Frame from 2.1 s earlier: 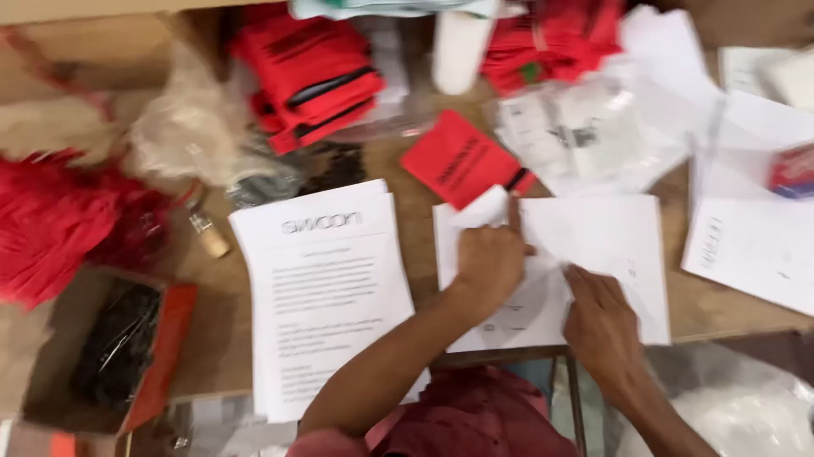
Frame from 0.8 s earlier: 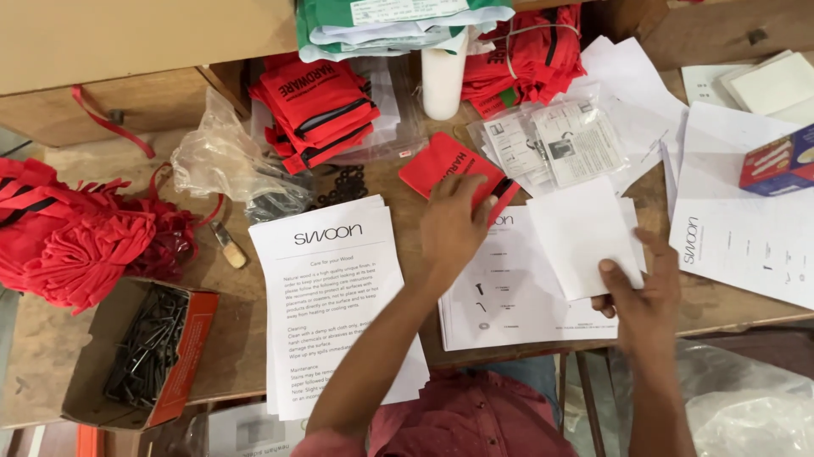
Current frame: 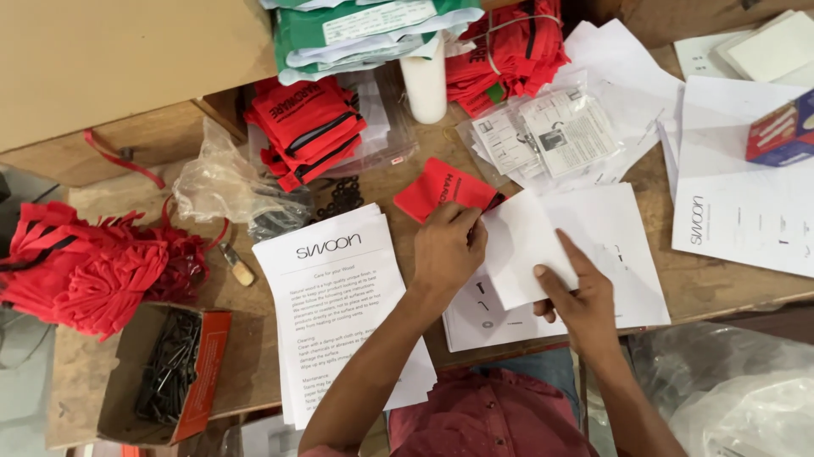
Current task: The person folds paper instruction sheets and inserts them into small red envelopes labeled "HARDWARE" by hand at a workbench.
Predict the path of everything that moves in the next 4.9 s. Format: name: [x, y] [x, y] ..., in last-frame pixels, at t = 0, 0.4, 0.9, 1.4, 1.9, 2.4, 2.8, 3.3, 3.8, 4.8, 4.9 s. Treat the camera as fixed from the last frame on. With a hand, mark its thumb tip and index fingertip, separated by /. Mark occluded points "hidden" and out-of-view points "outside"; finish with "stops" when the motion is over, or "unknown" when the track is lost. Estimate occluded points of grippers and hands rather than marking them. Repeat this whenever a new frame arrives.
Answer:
folded white instruction sheet: [528, 249] [520, 259] [501, 270] [510, 255] [527, 251] [525, 268] [538, 278] [558, 269] [514, 268] hidden hidden
red HARDWARE zip pouch: [445, 194] [450, 193] [469, 188] [484, 164] [467, 180] [470, 187] [498, 217] [508, 227] [500, 219] [479, 219] [489, 221]
left hand: [480, 223]/[480, 216] [482, 224]/[480, 222] [496, 231]/[499, 220] [476, 198]/[473, 185] [495, 221]/[485, 203] [484, 216]/[466, 196] [529, 251]/[482, 223] [534, 269]/[494, 231] [496, 277]/[450, 228] [463, 270]/[439, 237] [467, 275]/[453, 255]
right hand: [538, 272]/[553, 234] [529, 280]/[540, 245] [519, 282]/[517, 249] [539, 268]/[526, 269] [556, 269]/[553, 268] [556, 278]/[554, 278] [557, 274]/[558, 272] [548, 280]/[563, 245] [525, 276]/[523, 267] [525, 272]/[530, 250] [523, 268]/[517, 251]

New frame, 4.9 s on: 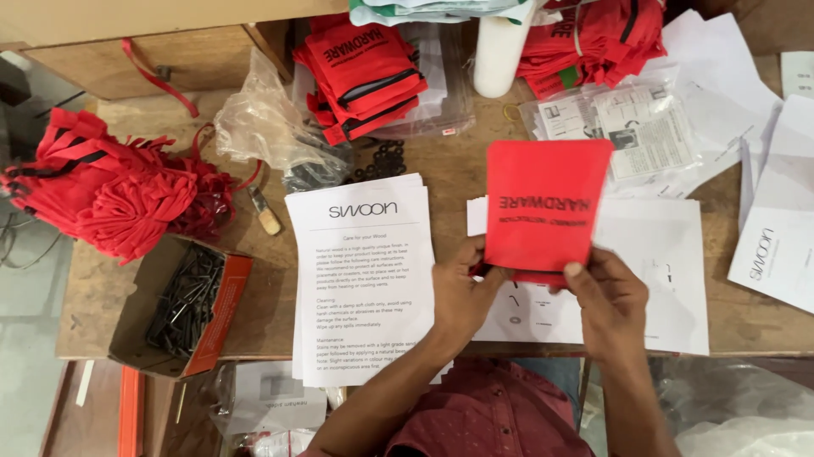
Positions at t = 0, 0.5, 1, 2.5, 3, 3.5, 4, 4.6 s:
red HARDWARE zip pouch: [544, 209] [477, 167] [374, 98] stops
Swoon wood care text sheet: [364, 279] [364, 279] [364, 279] [367, 277] [365, 274] [372, 262] [494, 267] hidden
Swoon assembly diagram sheet: [589, 274] [589, 274] [589, 274] [589, 271] [591, 267] [597, 269] [645, 275] [586, 276]
left hand: [510, 262]/[498, 239] [436, 259]/[444, 243] [431, 365]/[441, 319] [424, 337]/[416, 313] [425, 322]/[415, 321] [442, 308]/[450, 283] [484, 339]/[492, 331] [483, 274]/[440, 243]
right hand: [573, 265]/[569, 247] [521, 195]/[515, 198] [459, 134]/[463, 126] [529, 236]/[532, 198] [536, 224]/[534, 186] [600, 201]/[596, 199] [603, 200]/[592, 188] [520, 218]/[522, 213]

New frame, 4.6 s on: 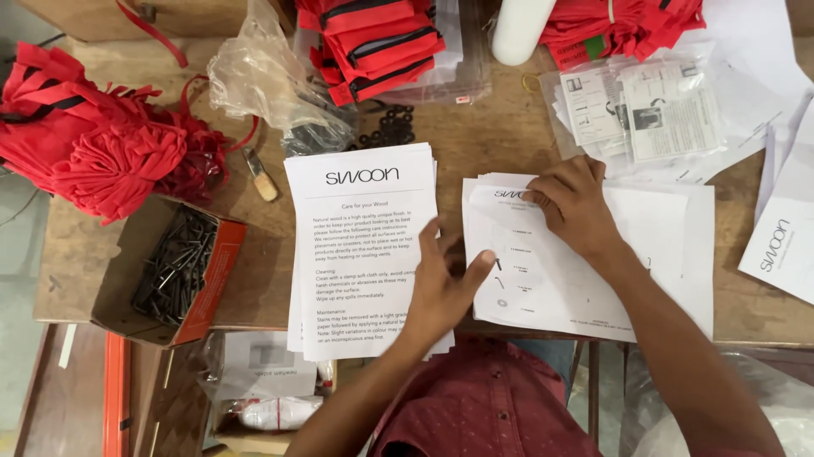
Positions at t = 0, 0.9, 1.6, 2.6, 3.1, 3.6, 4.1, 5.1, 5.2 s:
Swoon assembly diagram sheet: [588, 260] [638, 216] [598, 234] [577, 251] [532, 251] [534, 248] [536, 252] [533, 250] [539, 227]
left hand: [488, 256]/[444, 219] [489, 230]/[473, 223] [476, 205]/[470, 178] [476, 213]/[477, 195] [473, 214]/[471, 190] [472, 208]/[470, 191] [469, 208]/[468, 193] [485, 183]/[488, 169] [485, 176]/[482, 146]
right hand: [531, 197]/[533, 192] [678, 239]/[704, 209] [685, 244]/[700, 225] [638, 291]/[637, 255] [550, 320]/[516, 287] [527, 340]/[520, 285] [515, 232]/[538, 187] [597, 258]/[608, 268] [591, 236]/[599, 256]

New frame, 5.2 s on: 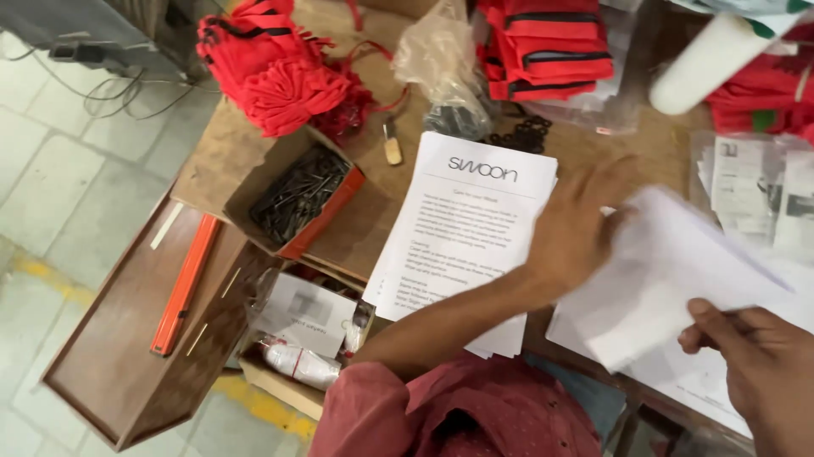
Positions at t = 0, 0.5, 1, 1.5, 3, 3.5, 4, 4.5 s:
Swoon assembly diagram sheet: [661, 277] [648, 250] [643, 248] [642, 250] [658, 270] [649, 269] [637, 271] [651, 271]
left hand: [619, 208]/[628, 178] [598, 350]/[599, 310] [591, 329]/[598, 305] [569, 316]/[605, 303] [621, 312]/[684, 303] [607, 266]/[655, 248] [611, 260]/[644, 218] [617, 259]/[654, 223]
right hand: [698, 306]/[697, 330] [685, 319]/[690, 274] [657, 317]/[631, 272] [637, 312]/[621, 272] [678, 375]/[682, 324] [670, 357]/[684, 315] [654, 270]/[665, 235] [742, 293]/[745, 278]

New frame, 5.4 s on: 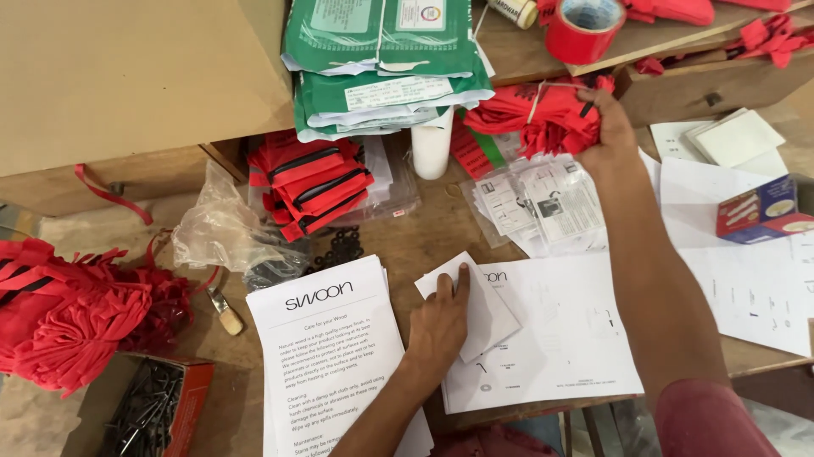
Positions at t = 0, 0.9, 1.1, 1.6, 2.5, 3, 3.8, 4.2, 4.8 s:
Swoon assembly diagram sheet: [468, 306] [490, 335] stops
bundle of red HARDWARE pouches: [541, 114] [573, 307] [554, 299] [561, 312] [578, 345] [595, 343] [568, 356] [561, 347] [546, 348]
white tie string: [537, 102] [555, 301] [528, 290] [545, 323] [589, 409] [585, 390] [572, 332] [529, 370] [536, 389]
left hand: [452, 307]/[460, 267] [570, 332]/[570, 309] [566, 340]/[567, 318] [450, 340]/[436, 319] [610, 444]/[606, 406] [575, 390]/[570, 356] [577, 342]/[567, 310] [519, 333]/[511, 332] [520, 374]/[534, 364]
right hand: [585, 93]/[581, 82] [585, 345]/[636, 303] [565, 340]/[604, 290] [473, 279]/[460, 262] [617, 365]/[646, 360] [595, 431]/[623, 385] [581, 305]/[598, 319] [634, 452]/[582, 420] [569, 315]/[480, 296]

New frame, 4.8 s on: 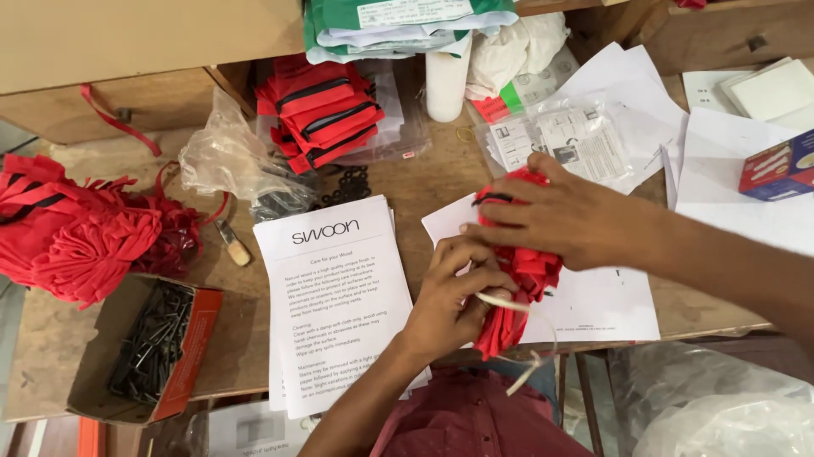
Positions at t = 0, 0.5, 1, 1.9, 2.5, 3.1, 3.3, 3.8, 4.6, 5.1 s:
bundle of red HARDWARE pouches: [515, 260] [562, 266] [587, 246] [588, 256] [581, 172] [569, 85] [563, 95] [542, 103] stops
white tie string: [505, 305] [421, 252] [590, 265] [591, 270] [477, 190] [447, 213] [445, 218] [400, 201] [353, 217] [531, 277]
red HARDWARE zip pouch: hidden hidden hidden hidden [445, 233] [436, 233] [435, 234] [445, 229] [565, 31] [542, 85]
left hand: [493, 297]/[506, 285] [295, 229]/[312, 223] [494, 271]/[547, 227] [530, 333]/[556, 321] [469, 218]/[478, 176] [440, 212]/[452, 207] [443, 219]/[450, 227] [390, 203]/[413, 197] [328, 215]/[352, 204] [484, 285]/[501, 245]
right hand: [547, 246]/[460, 224] [646, 257]/[605, 240] [646, 250]/[618, 235] [660, 271]/[628, 236] [616, 211]/[637, 184] [571, 118]/[565, 84] [554, 109]/[549, 76] [459, 263]/[453, 178] [605, 91]/[594, 64] [492, 297]/[480, 253]

